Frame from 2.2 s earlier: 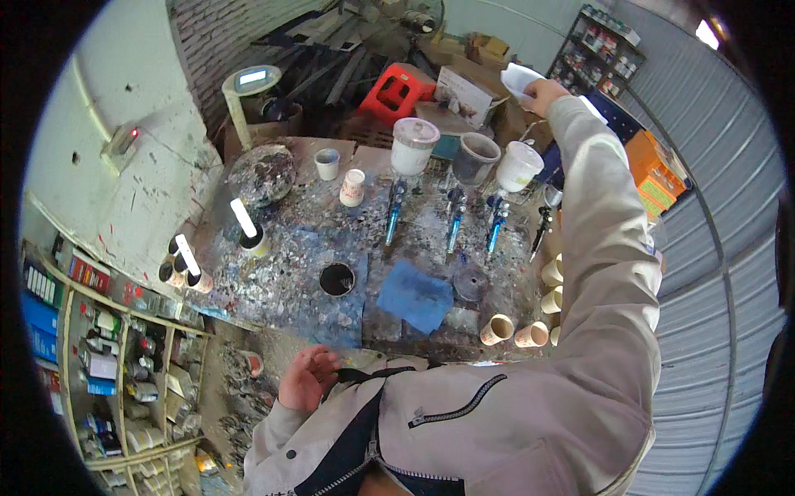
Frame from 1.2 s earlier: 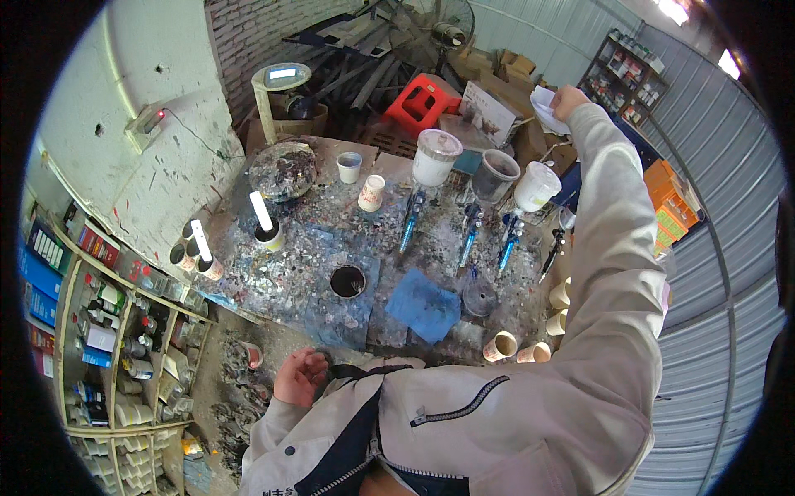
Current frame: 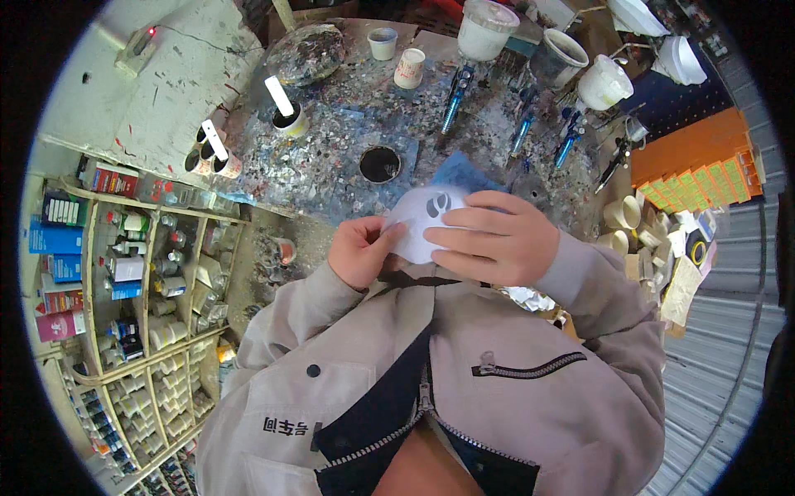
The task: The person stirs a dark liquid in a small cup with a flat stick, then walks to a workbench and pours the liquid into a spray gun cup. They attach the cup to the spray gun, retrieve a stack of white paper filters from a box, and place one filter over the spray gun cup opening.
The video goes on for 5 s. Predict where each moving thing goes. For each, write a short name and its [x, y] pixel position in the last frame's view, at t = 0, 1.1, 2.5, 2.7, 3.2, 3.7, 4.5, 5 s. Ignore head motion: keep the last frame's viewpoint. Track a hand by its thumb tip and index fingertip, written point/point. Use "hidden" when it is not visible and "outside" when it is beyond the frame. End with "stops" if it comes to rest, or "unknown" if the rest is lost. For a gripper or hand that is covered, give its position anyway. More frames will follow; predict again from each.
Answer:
white paper cone filter: [422, 221] [467, 274] [570, 37] stops
stack of red-printed paper cups: [409, 68] [409, 68] [409, 68] [409, 68] [415, 75] [424, 76] [318, 136] [301, 184]
empty red-printed paper cup: hidden hidden hidden hidden hidden hidden [343, 112] [344, 152]
left hand: [402, 229]/[404, 237] [469, 269]/[472, 244] [325, 239]/[340, 235] [331, 228]/[342, 226] [285, 218]/[297, 215] [268, 197]/[279, 196] [297, 157]/[306, 156] [273, 182]/[284, 180]
right hand: [470, 258]/[454, 250] [490, 258]/[493, 242] [546, 46]/[538, 33] [457, 74]/[451, 71] [418, 69]/[425, 60] [431, 60]/[441, 58] [377, 121]/[379, 115] [375, 136]/[358, 135]

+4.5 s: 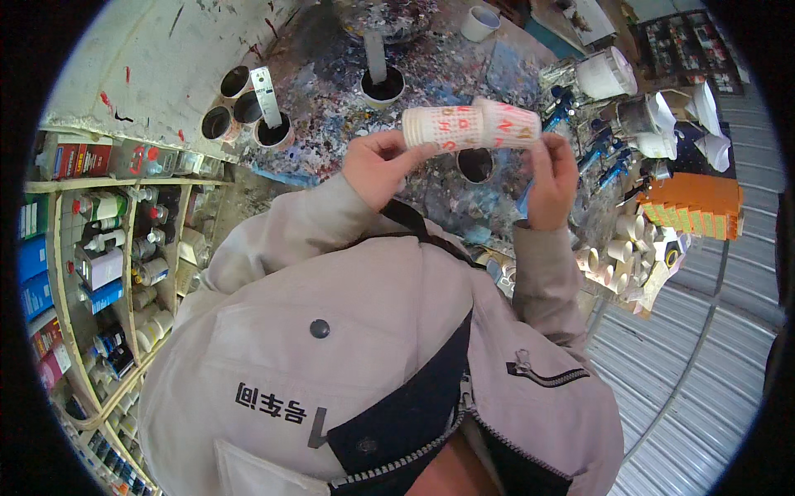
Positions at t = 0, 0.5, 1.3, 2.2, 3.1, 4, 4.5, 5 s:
stack of red-printed paper cups: [442, 128] [382, 168] [328, 242] [465, 119] hidden [514, 95] stops
empty red-printed paper cup: [508, 125] [518, 179] [473, 70] outside stops
left hand: [427, 153]/[425, 148] [354, 165]/[360, 162] [327, 270]/[314, 226] [467, 147]/[456, 111] [578, 247]/[584, 195] [338, 257]/[337, 244] [309, 326]/[309, 319] [366, 167]/[334, 140]
right hand: [533, 145]/[531, 137] [539, 166]/[514, 154] [452, 93]/[463, 60] [577, 112]/[572, 108] [649, 115]/[632, 134] outside outside outside

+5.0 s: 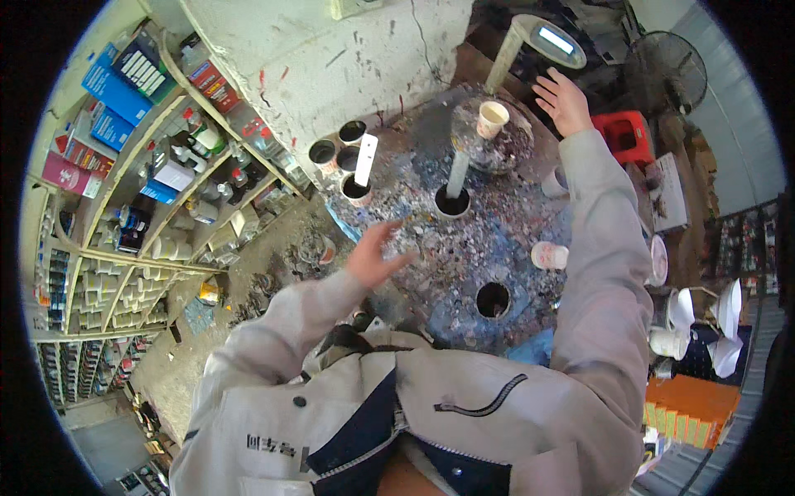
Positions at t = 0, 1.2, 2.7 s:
paper cup of dark paint: [452, 201] [411, 245] [436, 227]
flat stirring stick: [457, 175] [451, 237] [512, 259]
left hand: [407, 257]/[396, 223] [401, 274]/[433, 234] [430, 262]/[454, 214]
right hand: [555, 70]/[549, 69] [440, 237]/[446, 230] [537, 270]/[535, 270]

